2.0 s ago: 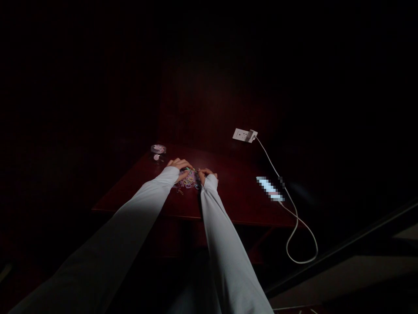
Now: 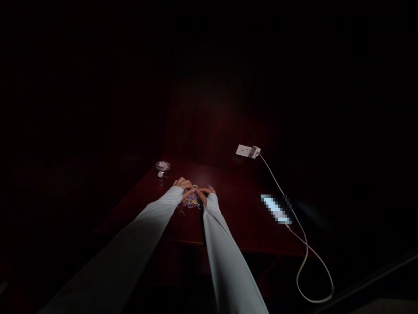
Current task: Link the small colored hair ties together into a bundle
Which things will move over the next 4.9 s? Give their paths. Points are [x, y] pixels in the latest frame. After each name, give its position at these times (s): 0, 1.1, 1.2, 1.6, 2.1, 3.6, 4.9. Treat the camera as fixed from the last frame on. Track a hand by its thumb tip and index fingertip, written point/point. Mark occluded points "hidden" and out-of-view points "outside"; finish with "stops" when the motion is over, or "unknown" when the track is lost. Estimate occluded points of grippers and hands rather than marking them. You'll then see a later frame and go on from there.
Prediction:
right hand: [196, 189]/[196, 190] [196, 185]/[194, 188] [196, 184]/[194, 187] [201, 180]/[199, 183] [199, 183]/[196, 189] stops

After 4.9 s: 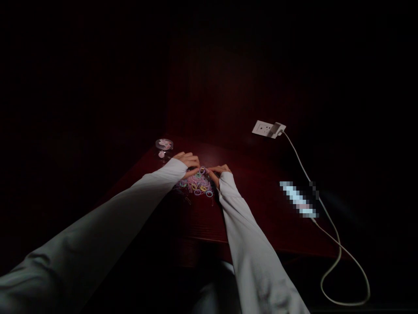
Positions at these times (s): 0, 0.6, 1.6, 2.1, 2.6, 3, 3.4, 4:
small linked hair ties: [203, 169] [202, 167] [200, 171] [199, 170] [194, 163] [195, 164] [202, 172] [201, 169]
left hand: [199, 168]/[198, 171] [198, 167]/[196, 169] [199, 171]/[196, 174] [197, 170]/[197, 171] [191, 159]/[193, 164] [194, 161]/[193, 168] [199, 172]/[201, 169] [199, 167]/[196, 171]
right hand: [205, 169]/[203, 170] [212, 163]/[208, 162] [201, 175]/[202, 178] [202, 175]/[202, 174] [196, 174]/[194, 172] [196, 177]/[194, 178] [201, 173]/[199, 172] [204, 170]/[200, 170]

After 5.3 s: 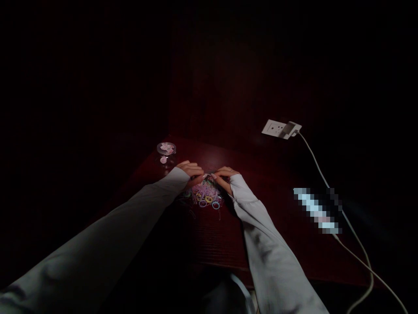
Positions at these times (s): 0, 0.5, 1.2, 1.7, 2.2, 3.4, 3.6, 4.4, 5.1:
right hand: [211, 175]/[209, 178] [210, 175]/[209, 181] [210, 181]/[211, 184] [218, 178]/[222, 185] unknown

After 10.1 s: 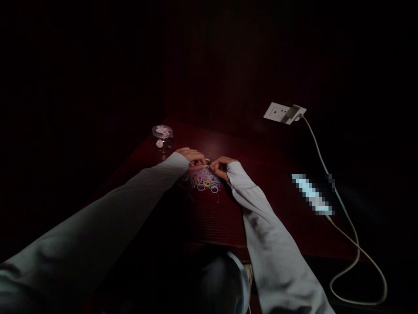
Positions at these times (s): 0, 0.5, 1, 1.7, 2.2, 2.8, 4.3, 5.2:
small linked hair ties: [208, 166] [207, 165] [204, 161] [201, 156] [202, 157] [195, 146] [202, 160] [205, 158]
left hand: [204, 165]/[200, 166] [203, 165]/[200, 165] [202, 161]/[200, 164] [200, 154]/[197, 160] [201, 156]/[197, 161] [194, 146]/[192, 153] [200, 159]/[200, 161] [202, 155]/[200, 161]
right hand: [211, 168]/[210, 169] [210, 168]/[209, 169] [232, 153]/[229, 155] [235, 162]/[233, 160] [229, 168]/[229, 159] [224, 160]/[223, 158] [209, 169]/[207, 169] [203, 160]/[204, 161]

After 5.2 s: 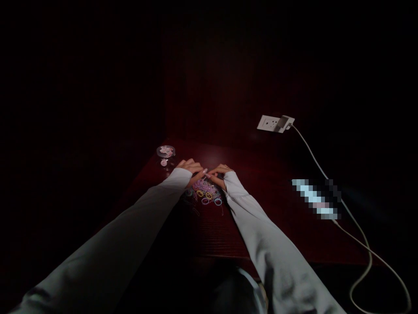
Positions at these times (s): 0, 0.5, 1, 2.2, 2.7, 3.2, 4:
right hand: [205, 174]/[205, 175] [209, 170]/[210, 173] [213, 170]/[214, 177] [215, 167]/[214, 176] [210, 174]/[211, 179] stops

